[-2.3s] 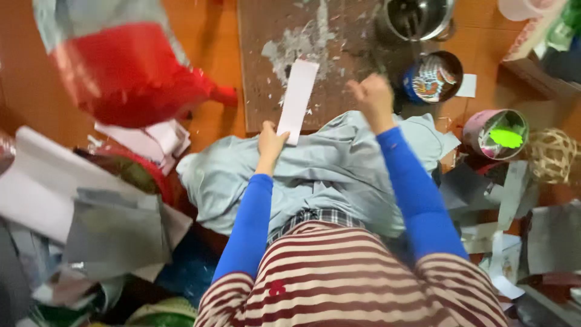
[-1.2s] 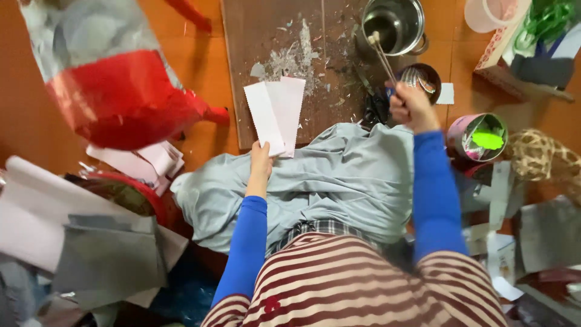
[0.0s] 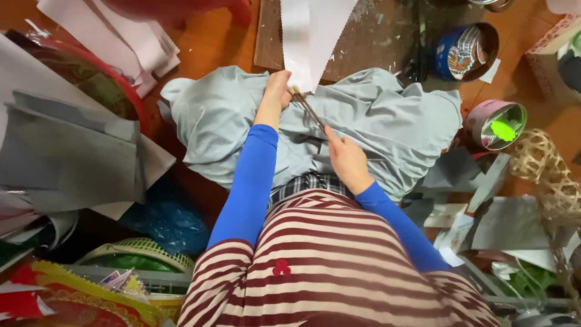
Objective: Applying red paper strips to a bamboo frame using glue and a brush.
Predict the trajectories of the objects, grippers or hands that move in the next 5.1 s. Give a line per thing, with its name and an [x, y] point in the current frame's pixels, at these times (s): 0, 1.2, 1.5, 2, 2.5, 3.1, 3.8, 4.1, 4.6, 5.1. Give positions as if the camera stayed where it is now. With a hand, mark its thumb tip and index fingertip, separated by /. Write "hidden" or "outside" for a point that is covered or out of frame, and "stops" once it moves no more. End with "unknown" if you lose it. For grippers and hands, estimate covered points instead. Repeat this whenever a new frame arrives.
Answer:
wooden-handled glue brush: [311, 113] outside [463, 4] stops
red paper strip with white back: [296, 44] [313, 46] [297, 67] [263, 68] [287, 59] [305, 110] outside outside outside outside
left hand: [290, 72]/[296, 69] [297, 78]/[305, 75] [279, 91]/[286, 80] [244, 98]/[252, 88] [269, 80]/[281, 68] [302, 104]/[302, 90] outside outside outside outside
right hand: [332, 144]/[329, 125] [475, 19]/[483, 8] [357, 13]/[355, 9] [307, 24]/outside [315, 89]/[309, 73] [317, 98]/[321, 98] outside outside outside outside

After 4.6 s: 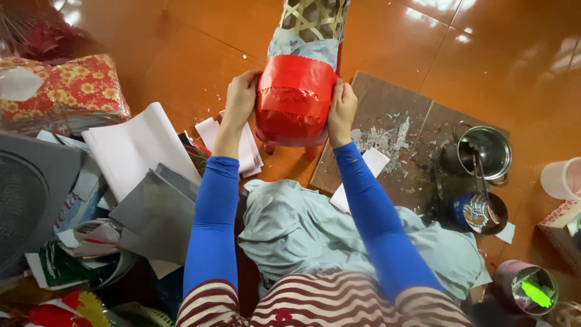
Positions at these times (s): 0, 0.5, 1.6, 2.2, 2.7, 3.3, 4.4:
wooden-handled glue brush: [478, 174] [478, 174] [478, 174] [470, 153] [467, 153] [359, 177] [345, 213]
red paper strip with white back: [298, 73] [293, 70] [285, 78] stops
red paper strip with white back: hidden hidden hidden [351, 174] [345, 174] [340, 170] [338, 164]
left hand: [257, 77]/[263, 71] [247, 82]/[244, 67] [218, 137]/[220, 135] [333, 196]/[324, 186] [332, 188]/[324, 187] [331, 183]/[327, 184] [325, 182]/[330, 181]
right hand: [340, 80]/[335, 93] [336, 86]/[343, 73] [338, 178]/[341, 173] [454, 166]/[455, 164] [487, 174]/[485, 175] [376, 199]/[375, 187] [360, 244]/[358, 228]

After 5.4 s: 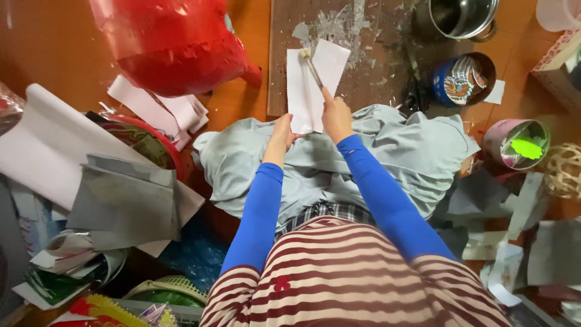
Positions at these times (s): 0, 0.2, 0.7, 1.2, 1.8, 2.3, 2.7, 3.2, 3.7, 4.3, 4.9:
wooden-handled glue brush: [315, 75] [302, 74] [451, 23] [451, 29] stops
red paper strip with white back: [300, 91] [300, 94] [300, 94] [296, 98] [298, 91] [233, 50] outside outside outside outside outside
left hand: [291, 114]/[297, 113] [292, 115]/[298, 114] [293, 111]/[301, 110] [295, 110]/[304, 106] [298, 106]/[297, 102] [167, 63]/[166, 61] outside outside outside outside outside
right hand: [325, 103]/[324, 88] [315, 99]/[312, 85] [454, 33]/[466, 31] [308, 134]/[299, 129] [310, 113]/[312, 88] [305, 6]/[297, 4] outside outside outside outside outside

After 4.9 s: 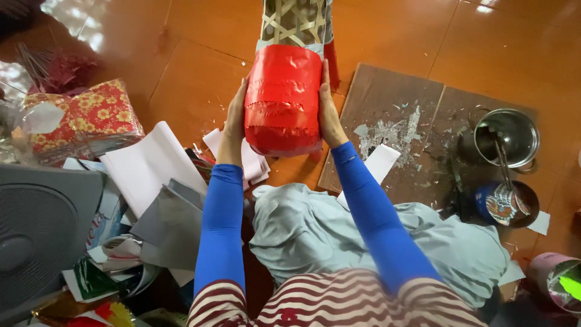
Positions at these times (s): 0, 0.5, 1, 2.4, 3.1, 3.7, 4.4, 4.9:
wooden-handled glue brush: [502, 161] [502, 161] [502, 161] [464, 152] [352, 165] [360, 209] [361, 154] [450, 147]
red paper strip with white back: [287, 64] [284, 57] [264, 72] stops
left hand: [241, 80]/[255, 74] [239, 74]/[256, 74] [266, 162]/[264, 155] [336, 178]/[337, 173] [338, 188]/[344, 185] [332, 179]/[341, 178] [333, 183]/[340, 183] [329, 182]/[336, 182]
right hand: [326, 82]/[326, 58] [319, 85]/[321, 58] [349, 165]/[351, 160] [464, 179]/[461, 177] [360, 198]/[365, 176] [374, 239]/[375, 225] [366, 182]/[370, 165] [435, 156]/[443, 147]

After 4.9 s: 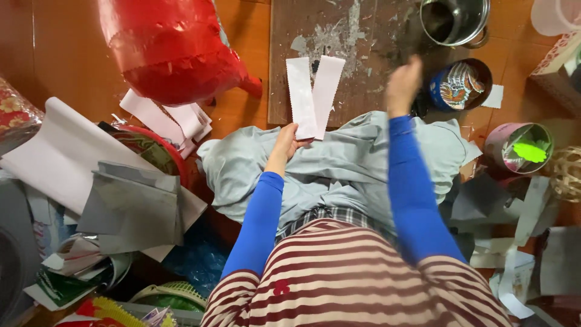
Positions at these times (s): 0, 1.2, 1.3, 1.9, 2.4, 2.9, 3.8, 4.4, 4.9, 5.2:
wooden-handled glue brush: [420, 50] [435, 35] [435, 35] [435, 35] [435, 35] [435, 35] [435, 35] [435, 35] outside outside
red paper strip with white back: [301, 97] [305, 96] [304, 101] outside outside outside outside stops
left hand: [296, 123]/[305, 121] [308, 125]/[307, 120] [304, 119]/[304, 113] outside outside outside [120, 91]/[134, 90] [302, 119]/[281, 110] [298, 112]/[295, 107] [292, 106]/[290, 105]
right hand: [406, 64]/[413, 52] [316, 126]/[317, 117] [311, 122]/[311, 102] outside outside outside [281, 72]/[277, 71] [377, 53]/[370, 35] outside/[454, 1] [471, 11]/[470, 12]

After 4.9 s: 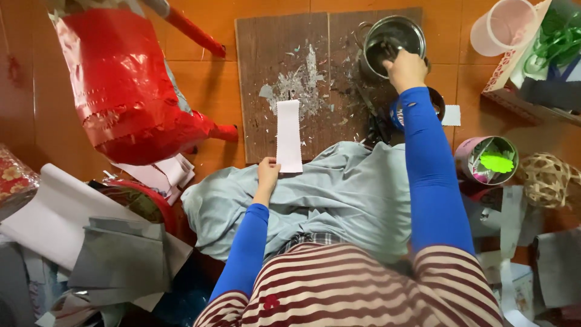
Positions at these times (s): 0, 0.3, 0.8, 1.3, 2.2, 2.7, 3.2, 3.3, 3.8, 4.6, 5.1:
wooden-handled glue brush: [390, 55] [402, 56] [374, 81] [270, 136] [297, 174] [257, 120] [267, 132] [280, 137] [379, 78] [364, 102] [365, 82]
red paper strip with white back: [288, 136] [286, 136] [269, 132] [269, 136] [274, 124] [269, 130] [271, 134] [271, 134] [277, 152] [281, 155] [275, 151]
left hand: [281, 164]/[278, 160] [274, 160]/[272, 159] [275, 155]/[277, 150] [274, 158]/[275, 151] [275, 153]/[281, 152] [273, 159]/[279, 157] [275, 160]/[283, 156] [274, 160]/[282, 156] [277, 177]/[286, 172] [278, 173]/[287, 169] [275, 171]/[284, 166]
right hand: [387, 61]/[399, 61] [418, 65]/[417, 66] [383, 102]/[379, 100] [292, 153]/[284, 136] [317, 192]/[310, 180] [279, 140]/[271, 126] [288, 153]/[279, 138] [301, 150]/[294, 135] [390, 85]/[400, 71] [367, 107]/[365, 104] [378, 76]/[379, 70]

